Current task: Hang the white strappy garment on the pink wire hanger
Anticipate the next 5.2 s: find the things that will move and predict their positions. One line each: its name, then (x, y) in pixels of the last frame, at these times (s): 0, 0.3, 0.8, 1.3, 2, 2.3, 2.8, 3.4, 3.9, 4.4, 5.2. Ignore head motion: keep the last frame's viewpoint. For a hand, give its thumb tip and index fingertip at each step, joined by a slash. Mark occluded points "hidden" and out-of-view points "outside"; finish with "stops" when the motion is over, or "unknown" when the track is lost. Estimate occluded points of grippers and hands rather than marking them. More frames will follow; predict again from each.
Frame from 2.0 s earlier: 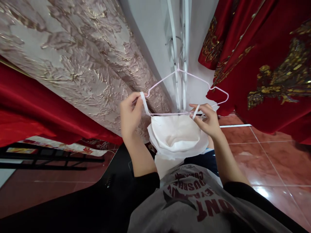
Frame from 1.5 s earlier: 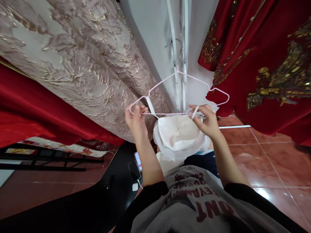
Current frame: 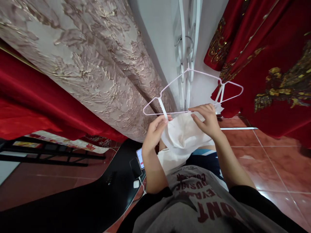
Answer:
pink wire hanger: (191, 93) (190, 93) (182, 93) (182, 94) (183, 94) (184, 93) (183, 94) (187, 93) (184, 93) (185, 93) (191, 93)
white strappy garment: (185, 136) (184, 137) (183, 137) (188, 135) (188, 137) (180, 136) (177, 138) (183, 137) (184, 137) (190, 133) (185, 137)
left hand: (169, 119)/(171, 116) (133, 101)/(141, 95) (160, 108)/(165, 109) (156, 106)/(162, 108) (159, 106)/(164, 108) (137, 112)/(139, 109) (130, 110)/(126, 107) (146, 96)/(147, 101) (160, 108)/(162, 111) (160, 107)/(163, 113) (165, 121)/(169, 124)
right hand: (191, 115)/(187, 111) (194, 115)/(189, 111) (195, 117)/(193, 107) (212, 98)/(209, 95) (197, 115)/(196, 108) (196, 117)/(195, 107) (196, 117)/(194, 107) (195, 119)/(193, 108) (204, 114)/(205, 103) (217, 97)/(221, 92) (192, 118)/(188, 112)

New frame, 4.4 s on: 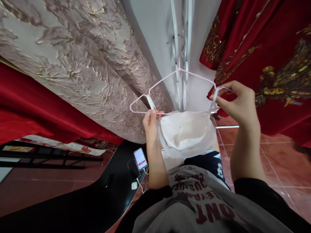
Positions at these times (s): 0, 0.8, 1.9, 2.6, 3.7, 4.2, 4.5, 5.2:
white strappy garment: (186, 134) (181, 138) (182, 137) (188, 134) (173, 139) (180, 138) (181, 137) (183, 137)
left hand: (154, 108)/(158, 114) (159, 122)/(164, 126) (151, 110)/(153, 111) (149, 109)/(151, 112) (137, 106)/(137, 102) (144, 102)/(142, 103) (153, 110)/(154, 111) (153, 112)/(152, 113)
right hand: (211, 97)/(216, 91) (187, 118)/(183, 112) (208, 102)/(207, 99) (242, 98)/(244, 92) (191, 115)/(189, 114) (192, 116)/(188, 114) (191, 119)/(189, 111) (209, 98)/(209, 92)

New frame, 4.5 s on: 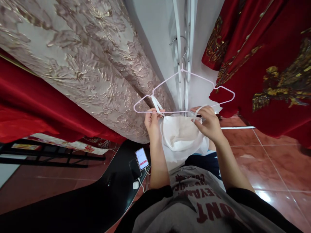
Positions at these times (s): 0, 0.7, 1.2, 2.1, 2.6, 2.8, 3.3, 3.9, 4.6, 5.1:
white strappy garment: (183, 137) (185, 137) (187, 136) (178, 136) (186, 138) (186, 137) (185, 138) (190, 133) (186, 137) (173, 139)
left hand: (156, 110)/(157, 111) (155, 112)/(154, 114) (157, 112)/(156, 114) (124, 104)/(130, 98) (161, 110)/(161, 112) (160, 110)/(160, 111) (159, 108)/(158, 110) (159, 108)/(158, 110) (158, 111)/(157, 111) (137, 107)/(135, 102)
right hand: (193, 119)/(191, 111) (211, 98)/(212, 92) (241, 91)/(228, 91) (192, 118)/(186, 114) (210, 111)/(213, 100) (211, 105)/(207, 102) (216, 107)/(211, 108) (241, 91)/(244, 84) (191, 116)/(189, 114) (195, 118)/(194, 116)

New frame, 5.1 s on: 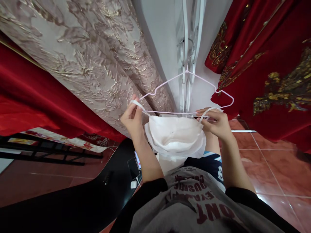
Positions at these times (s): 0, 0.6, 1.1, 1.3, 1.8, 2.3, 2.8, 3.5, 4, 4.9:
white strappy garment: (175, 138) (183, 138) (188, 136) (197, 133) (186, 137) (182, 136) (176, 137) (185, 137) (189, 135) (177, 138)
left hand: (141, 106)/(139, 100) (151, 96)/(143, 94) (159, 108)/(158, 110) (158, 108)/(159, 110) (161, 109)/(161, 112) (166, 117)/(169, 119) (135, 111)/(134, 105) (164, 110)/(166, 114) (163, 110)/(166, 114) (135, 117)/(133, 112)
right hand: (197, 118)/(196, 117) (198, 117)/(196, 115) (229, 106)/(227, 107) (247, 93)/(248, 93) (218, 94)/(221, 87) (190, 116)/(186, 113) (189, 120)/(184, 113) (215, 107)/(218, 102) (231, 88)/(238, 81) (196, 115)/(194, 109)

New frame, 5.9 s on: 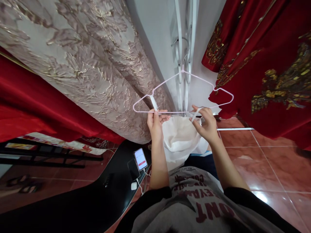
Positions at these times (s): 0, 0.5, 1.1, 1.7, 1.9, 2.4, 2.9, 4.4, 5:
white strappy garment: (182, 138) (192, 132) (187, 136) (182, 137) (181, 137) (176, 137) (182, 136) (184, 137) (175, 139)
left hand: (157, 110)/(158, 113) (161, 113)/(163, 116) (156, 113)/(159, 117) (161, 114)/(164, 116) (163, 121)/(165, 123) (147, 115)/(150, 112) (154, 113)/(158, 117) (157, 111)/(158, 116) (140, 116)/(137, 111)
right hand: (190, 119)/(190, 108) (226, 95)/(235, 86) (210, 99)/(220, 93) (183, 119)/(178, 112) (186, 117)/(182, 112) (183, 121)/(178, 113) (203, 112)/(203, 110) (193, 113)/(191, 108) (189, 116)/(188, 114)

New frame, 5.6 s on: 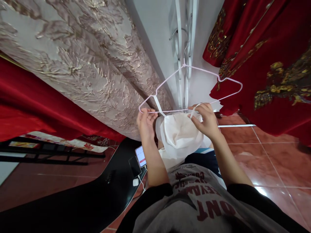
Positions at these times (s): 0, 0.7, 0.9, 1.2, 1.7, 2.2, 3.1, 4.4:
pink wire hanger: (188, 89) (184, 89) (183, 91) (184, 90) (187, 91) (181, 89) stops
white strappy garment: (180, 135) (189, 130) (182, 134) (180, 134) (180, 137) (180, 132) (186, 129) (177, 136)
left hand: (147, 106)/(149, 111) (148, 108)/(153, 114) (148, 108)/(152, 114) (156, 111)/(158, 111) (119, 109)/(126, 98) (154, 109)/(158, 112) (151, 108)/(154, 112) (149, 95)/(151, 89)
right hand: (189, 115)/(186, 110) (215, 89)/(220, 86) (209, 90)/(211, 79) (181, 117)/(177, 110) (184, 114)/(180, 110) (193, 112)/(195, 101) (247, 87)/(254, 78) (189, 115)/(194, 97)

